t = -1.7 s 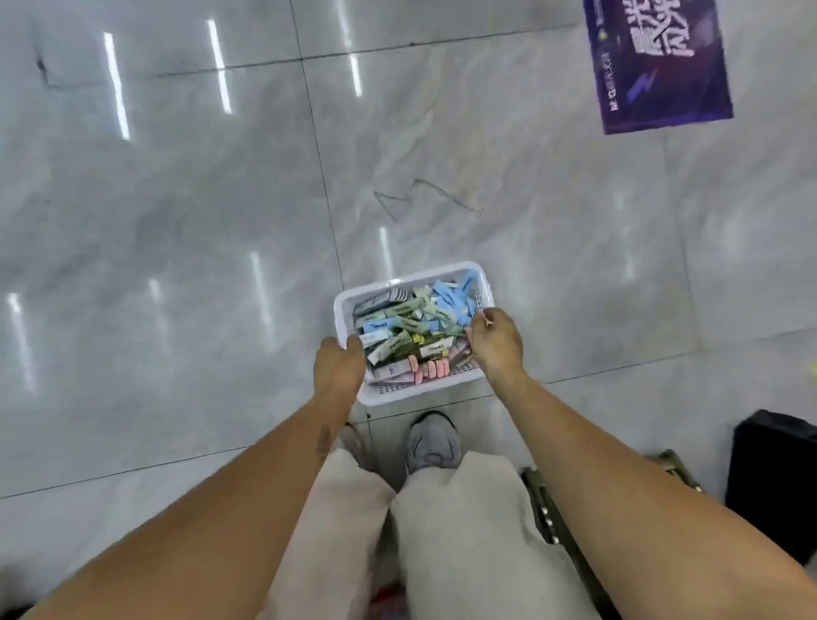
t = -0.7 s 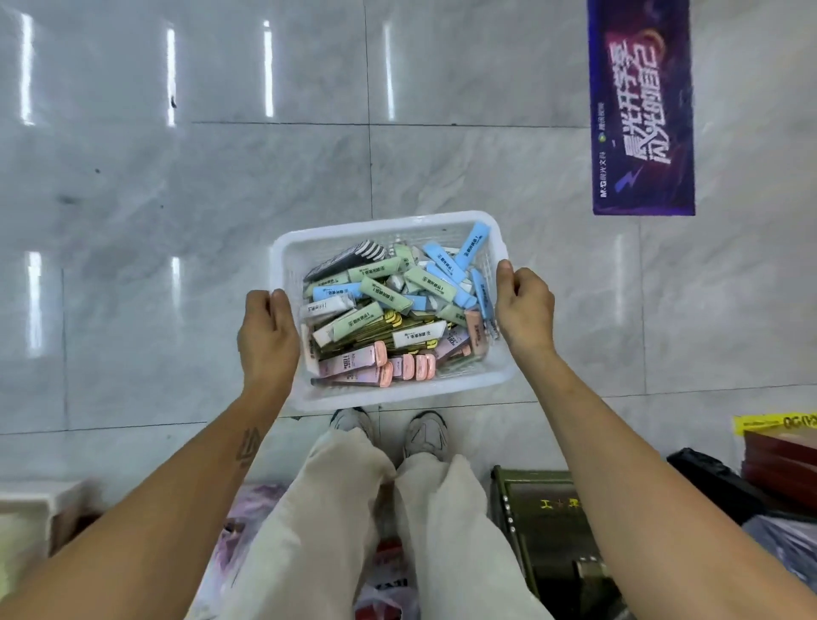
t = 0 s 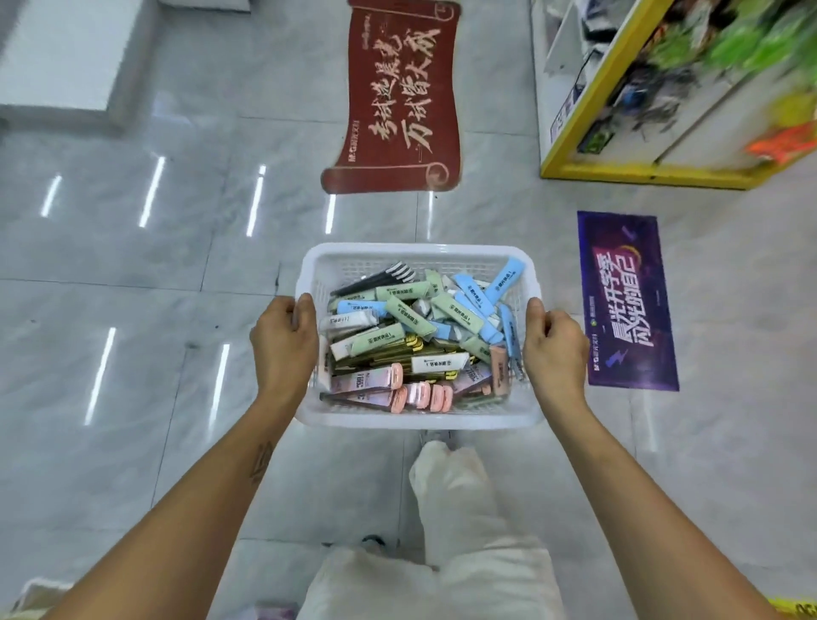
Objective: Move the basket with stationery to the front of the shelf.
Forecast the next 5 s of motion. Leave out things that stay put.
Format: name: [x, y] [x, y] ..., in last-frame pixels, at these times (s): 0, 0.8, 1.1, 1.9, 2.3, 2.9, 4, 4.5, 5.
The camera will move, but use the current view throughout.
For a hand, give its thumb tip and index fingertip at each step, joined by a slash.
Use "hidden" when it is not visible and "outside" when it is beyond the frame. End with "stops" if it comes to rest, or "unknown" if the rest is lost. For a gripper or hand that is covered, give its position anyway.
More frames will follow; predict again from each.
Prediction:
white plastic basket of stationery: [419, 336] [407, 6] outside outside outside outside outside outside outside
left hand: [302, 288]/[304, 319] outside outside outside outside outside outside outside outside
right hand: [539, 292]/[538, 331] outside outside outside outside outside outside outside outside

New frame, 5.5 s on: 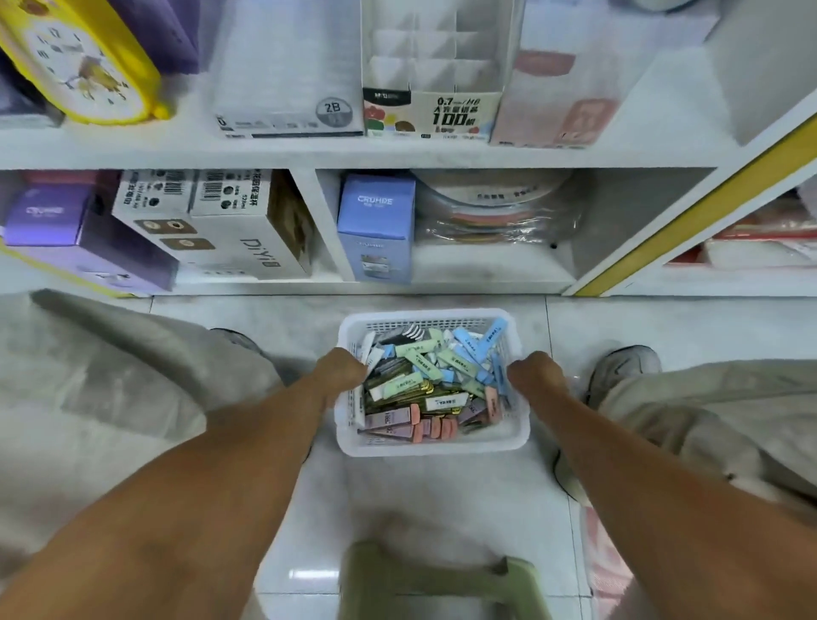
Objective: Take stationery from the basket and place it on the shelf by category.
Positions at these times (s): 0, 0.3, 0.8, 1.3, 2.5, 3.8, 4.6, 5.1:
bunch of mostly yellow-capped lead cases: hidden hidden hidden [420, 388] [404, 372] outside outside outside
yellow-capped lead case: hidden hidden hidden hidden [458, 327] outside hidden hidden
left hand: [359, 375]/[354, 378] [399, 384]/[389, 352] [399, 410]/[408, 355] [401, 400]/[413, 363] [443, 381]/[438, 341] outside outside outside
right hand: [516, 370]/[519, 379] [486, 379]/[490, 351] [463, 399]/[455, 362] [452, 392]/[451, 367] [468, 309]/[469, 313] outside outside outside

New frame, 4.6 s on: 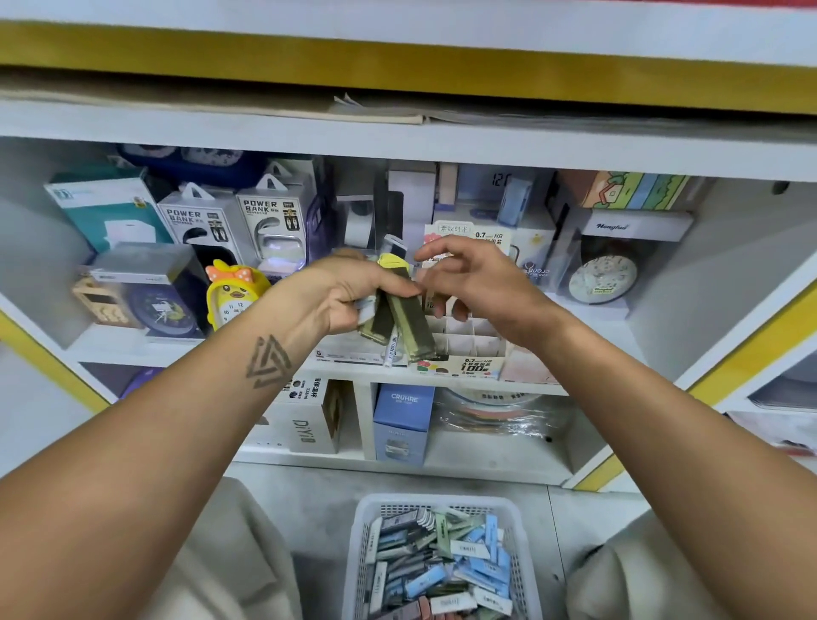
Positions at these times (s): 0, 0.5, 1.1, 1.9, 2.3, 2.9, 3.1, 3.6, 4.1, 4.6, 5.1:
bunch of mostly yellow-capped lead cases: [396, 307] [404, 297] [390, 293] [400, 298] [401, 294] [387, 286] [387, 287] [409, 294] [431, 279] [447, 287] [447, 294]
yellow-capped lead case: hidden [436, 307] [463, 266] hidden hidden hidden hidden hidden hidden hidden hidden
yellow-capped lead case: hidden hidden hidden [418, 311] [437, 309] [451, 272] [441, 283] hidden hidden hidden hidden
left hand: [417, 299]/[414, 279] [436, 276]/[444, 279] [403, 283]/[402, 271] [417, 288]/[417, 274] [428, 288]/[435, 279] [408, 295]/[407, 278] [409, 297]/[407, 280] [432, 301]/[438, 280] [458, 286]/[453, 267] [471, 295]/[467, 278] [472, 302]/[466, 284]
right hand: [418, 276]/[418, 263] [422, 292]/[423, 258] [464, 246]/[470, 232] [433, 265]/[430, 254] [423, 304]/[420, 263] [455, 250]/[454, 253] [449, 264]/[445, 254] [436, 266]/[434, 267] [567, 215]/[565, 206] [539, 248]/[536, 247] [546, 259]/[525, 249]

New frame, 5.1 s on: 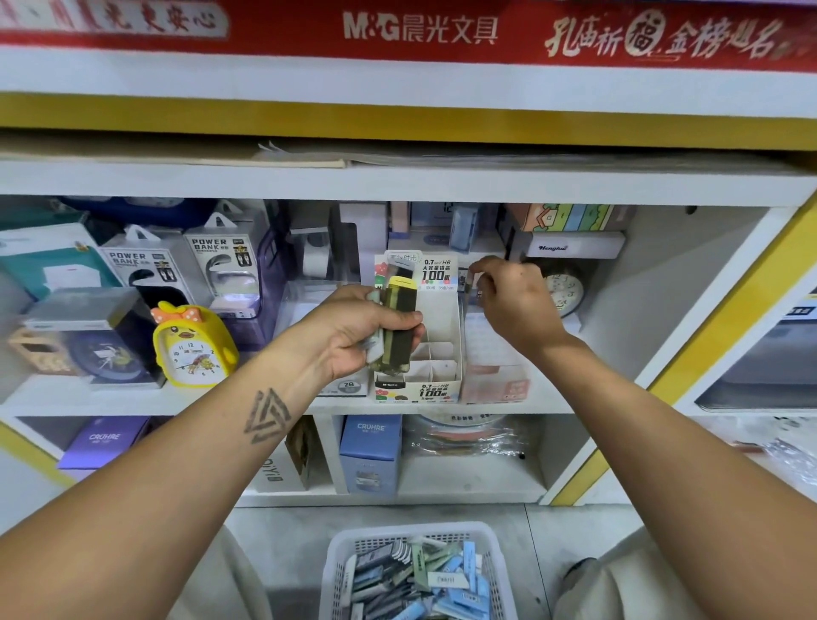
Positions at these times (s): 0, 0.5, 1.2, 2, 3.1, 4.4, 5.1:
bunch of mostly yellow-capped lead cases: [396, 322] [391, 323] [338, 307] [351, 310] [354, 313] [343, 313] [337, 335]
yellow-capped lead case: hidden hidden hidden [370, 322] [388, 335] hidden hidden
yellow-capped lead case: hidden hidden hidden hidden [367, 318] [388, 336] [388, 336]
white-capped lead case: hidden hidden hidden hidden [359, 273] [358, 288] [431, 294]
left hand: [421, 329]/[415, 311] [427, 320]/[428, 314] [351, 295]/[346, 294] [370, 300]/[364, 294] [368, 317]/[360, 296] [365, 299]/[361, 294] [372, 301]/[370, 316]
right hand: [494, 281]/[475, 272] [415, 297]/[424, 294] [410, 295]/[397, 289] [386, 289]/[388, 288] [394, 292]/[388, 302] [407, 297]/[395, 290] [444, 276]/[446, 262]

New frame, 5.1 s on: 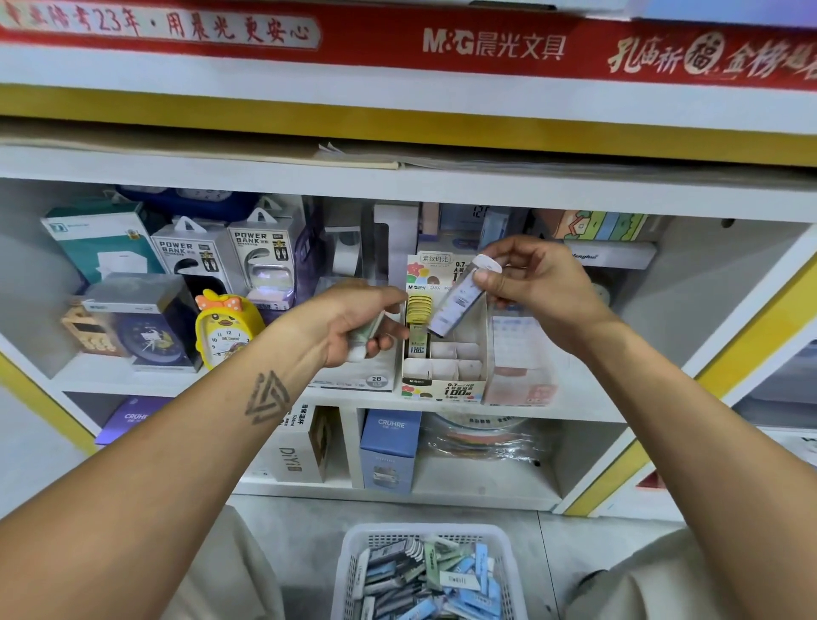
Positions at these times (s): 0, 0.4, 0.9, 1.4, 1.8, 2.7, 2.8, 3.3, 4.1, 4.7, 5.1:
bunch of mostly yellow-capped lead cases: [370, 330] [393, 328] [400, 319] hidden hidden hidden hidden hidden hidden hidden hidden
white-capped lead case: [463, 295] [451, 298] [444, 321] stops
small green lead case: [368, 327] [397, 318] [409, 308] [405, 290] [346, 329] [308, 360] [310, 359] stops
small white lead case: [357, 346] [388, 342] [394, 336] [358, 322] [273, 328] [276, 327] [278, 326] [331, 335] [341, 364] [338, 357] [338, 357]
left hand: [406, 299]/[403, 314] [392, 322]/[406, 313] [407, 313]/[417, 294] [367, 293]/[375, 280] [271, 288]/[291, 297] [256, 307]/[267, 288] [254, 313]/[268, 287] [318, 313]/[323, 300] [297, 374]/[300, 362] [397, 546]/[393, 531] outside
right hand: [478, 278]/[479, 264] [464, 279]/[462, 273] [444, 293]/[442, 296] [434, 302]/[425, 291] [353, 317]/[349, 310] [314, 347]/[308, 350] [318, 348]/[307, 348] [325, 323]/[322, 302] [342, 349]/[329, 345] [461, 546]/[452, 547] outside/[482, 610]

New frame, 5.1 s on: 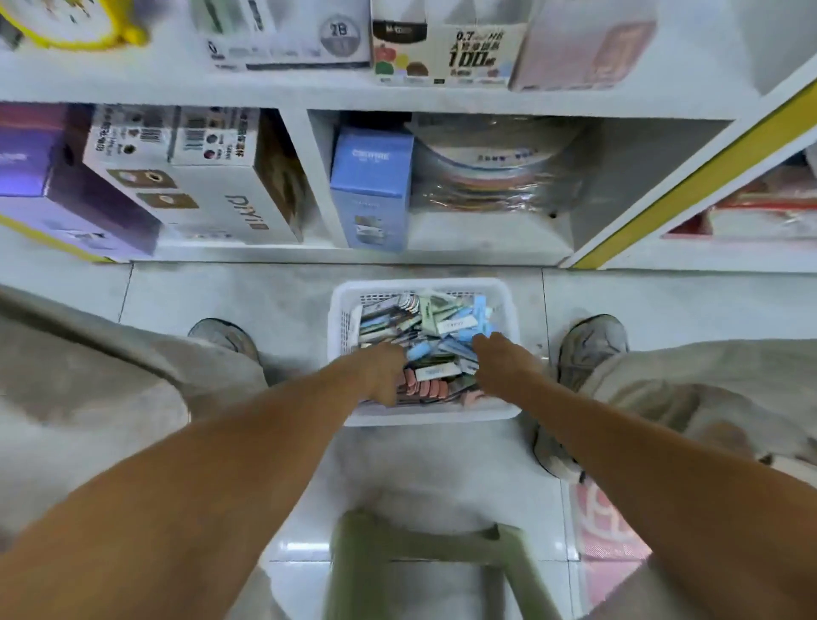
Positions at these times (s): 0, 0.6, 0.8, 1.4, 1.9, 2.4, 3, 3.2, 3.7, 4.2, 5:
bunch of pink-capped lead cases: [421, 387] [421, 387] [423, 383] [414, 368] [385, 365] [356, 348] [355, 272] [339, 185] outside outside outside
yellow-capped lead case: hidden hidden hidden hidden hidden hidden [488, 228] [534, 98] outside outside hidden
left hand: [390, 400]/[388, 366] [409, 404]/[404, 351] [411, 399]/[406, 349] [409, 384]/[410, 346] [401, 373]/[409, 340] [372, 355]/[381, 327] [391, 273]/[410, 251] [388, 187]/[422, 150] outside outside outside
right hand: [481, 371]/[477, 349] [457, 375]/[465, 343] [465, 370]/[467, 340] [468, 356]/[467, 325] [472, 352]/[477, 318] [463, 338]/[459, 314] [507, 234]/[493, 217] [582, 94]/[564, 58] outside outside outside

